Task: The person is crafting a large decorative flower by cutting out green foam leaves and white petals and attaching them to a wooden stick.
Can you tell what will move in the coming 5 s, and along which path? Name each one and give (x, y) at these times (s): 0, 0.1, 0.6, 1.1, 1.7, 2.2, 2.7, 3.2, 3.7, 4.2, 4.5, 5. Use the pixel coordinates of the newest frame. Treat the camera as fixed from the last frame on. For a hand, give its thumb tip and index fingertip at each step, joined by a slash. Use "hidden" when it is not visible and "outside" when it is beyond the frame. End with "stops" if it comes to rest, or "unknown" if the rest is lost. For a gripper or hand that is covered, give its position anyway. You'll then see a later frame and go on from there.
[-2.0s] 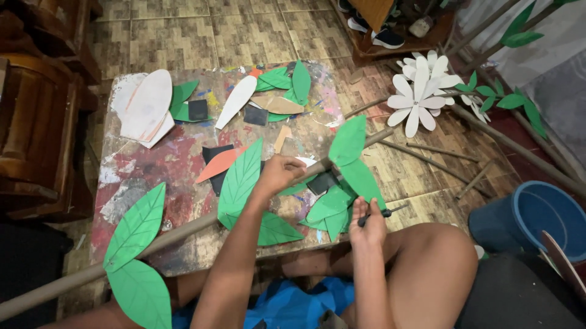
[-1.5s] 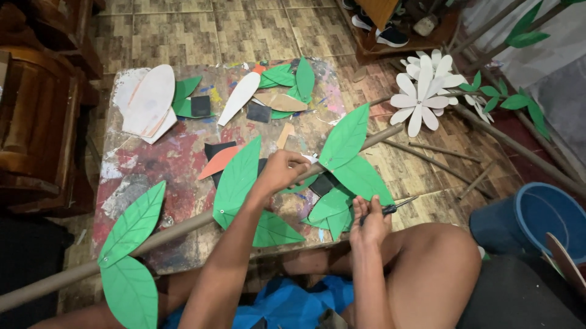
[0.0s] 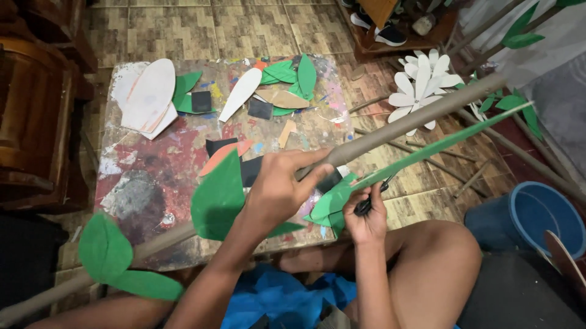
long wooden stick with green leaves: (247, 201) (247, 203) (261, 212) (262, 220) (260, 229) (249, 219) (217, 223) (200, 233) stops
pair of green foam leaves: (426, 153) (427, 155) (439, 162) (447, 174) (454, 192) (425, 160) (359, 156) (338, 163) (331, 168) stops
black-handled screwdriver: (371, 201) (371, 202) (367, 203) (362, 209) (360, 214) (373, 207) (406, 208) (389, 206) (385, 201) (389, 178) (361, 152) (351, 156)
left hand: (330, 168)/(333, 151) (331, 170)/(335, 152) (337, 185)/(340, 166) (342, 194)/(346, 177) (349, 203)/(355, 180) (335, 187)/(339, 169) (319, 171)/(318, 170) (312, 181)/(307, 173) (310, 171)/(305, 167) (310, 170)/(303, 171) stops
right hand: (380, 183)/(375, 187) (381, 183)/(375, 187) (377, 185)/(375, 180) (373, 192)/(372, 185) (370, 189)/(368, 176) (385, 190)/(381, 193) (396, 192)/(396, 195) (385, 196)/(373, 202) (368, 197)/(368, 206) (382, 186)/(390, 171) (363, 159)/(364, 144) (351, 161)/(353, 148)

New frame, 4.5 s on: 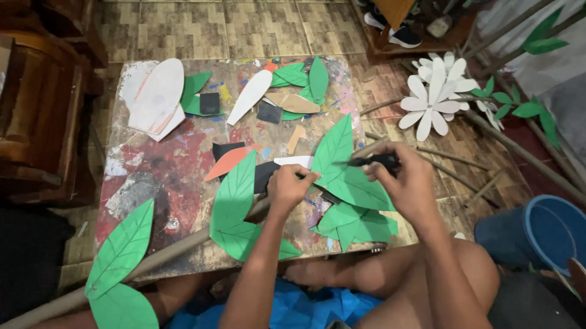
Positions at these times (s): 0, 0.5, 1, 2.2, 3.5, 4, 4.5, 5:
black-handled screwdriver: (371, 162) (360, 166) (337, 163) (334, 170) (329, 171) (327, 169) (330, 172) (334, 169)
left hand: (314, 177)/(309, 178) (315, 176)/(311, 178) (316, 176)/(312, 179) (314, 177)/(311, 177) (310, 177)/(310, 179) (314, 179)/(310, 178) (324, 193)/(311, 162) (320, 192)/(312, 163)
right hand: (373, 169)/(374, 154) (360, 171)/(363, 158) (344, 166)/(342, 152) (339, 151)/(365, 166) (332, 167)/(357, 167) (348, 161)/(342, 153) (358, 169)/(342, 158) (331, 157)/(362, 173)

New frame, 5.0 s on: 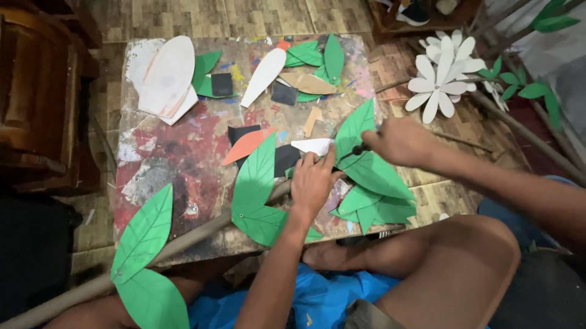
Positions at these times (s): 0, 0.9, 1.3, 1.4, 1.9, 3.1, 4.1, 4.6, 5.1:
long wooden stick with green leaves: (223, 220) (225, 218) (224, 219) (225, 216) (224, 218) (226, 220) (236, 216) (244, 221) (238, 220)
black-handled screwdriver: (359, 150) (361, 153) (358, 152) (359, 152) (349, 153) (362, 157) (338, 214) (366, 191) (396, 173)
left hand: (339, 174)/(332, 144) (344, 176)/(331, 146) (347, 175)/(330, 146) (345, 175)/(330, 146) (345, 177)/(330, 146) (348, 178)/(332, 148) (355, 172)/(339, 142) (360, 176)/(351, 145) (355, 176)/(344, 150)
right hand: (357, 137)/(386, 153) (365, 149)/(386, 148) (361, 151)/(386, 150) (357, 143)/(381, 155) (360, 152)/(372, 141) (364, 146)/(382, 157) (337, 214)/(347, 212) (368, 193)/(367, 184) (387, 174)/(393, 166)

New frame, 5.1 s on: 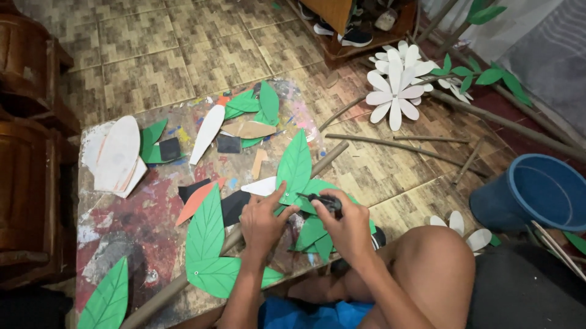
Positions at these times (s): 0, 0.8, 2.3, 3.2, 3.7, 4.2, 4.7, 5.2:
pair of green foam leaves: (300, 188) (298, 188) (289, 190) (292, 190) (283, 192) (290, 198) (281, 196) (284, 198)
black-handled screwdriver: (324, 202) (315, 202) (294, 190) (303, 187) (286, 188) (294, 187) (289, 192) (294, 192)
right hand: (314, 205)/(320, 196) (308, 205)/(313, 196) (295, 185)/(318, 183) (306, 176)/(335, 185) (293, 189)/(299, 172) (293, 180)/(307, 168) (290, 187)/(311, 187) (301, 197)/(318, 185)

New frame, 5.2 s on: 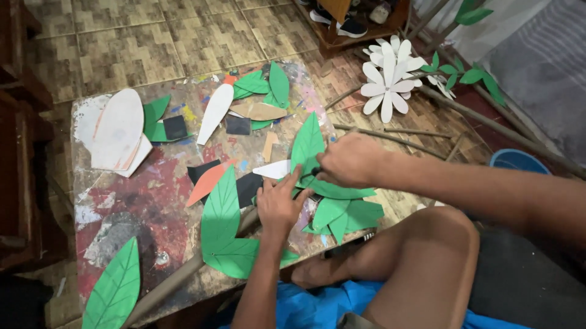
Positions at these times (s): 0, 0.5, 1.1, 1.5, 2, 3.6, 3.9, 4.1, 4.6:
long wooden stick with green leaves: (194, 263) (193, 252) (161, 238) (155, 239) (149, 232) (121, 230) stops
pair of green foam leaves: (309, 175) (313, 169) (276, 119) (278, 121) (289, 142) (276, 191) stops
black-handled screwdriver: (316, 171) (343, 155) (288, 218) (271, 221) stops
large white cutout flower: hidden hidden hidden hidden hidden outside outside outside (324, 153)
left hand: (313, 190)/(301, 166) (290, 197)/(279, 171) (243, 162)/(228, 148) (240, 163)/(233, 149) (246, 175)/(244, 157) outside outside outside (307, 235)/(306, 224)
right hand: (323, 176)/(338, 164) (340, 162)/(360, 172) (284, 234)/(288, 220) (288, 234)/(289, 232) (293, 237)/(295, 235) unknown

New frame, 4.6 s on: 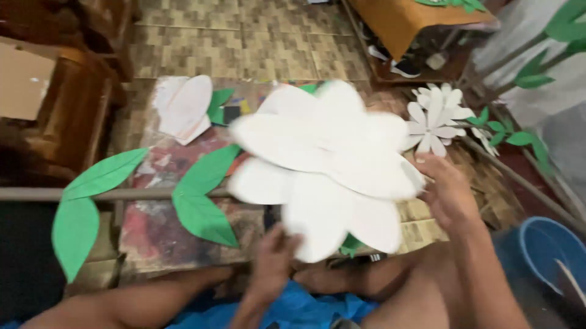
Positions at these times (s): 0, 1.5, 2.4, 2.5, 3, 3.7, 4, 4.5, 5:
large white cutout flower: (328, 169) (342, 181) (342, 182) (343, 181) (342, 182) (429, 124) (443, 120) (436, 119) (429, 122)
left hand: (299, 242)/(301, 233) (349, 256)/(348, 262) (347, 260)/(346, 268) (349, 261)/(344, 269) (348, 257)/(347, 253) (326, 247)/(335, 246) stops
right hand: (425, 165)/(418, 156) (397, 167)/(403, 166) (396, 169)/(398, 177) (397, 169)/(398, 177) (401, 167)/(401, 183) (418, 177)/(412, 186) (414, 179)/(415, 183) (412, 175)/(410, 187) (412, 177)/(409, 193)

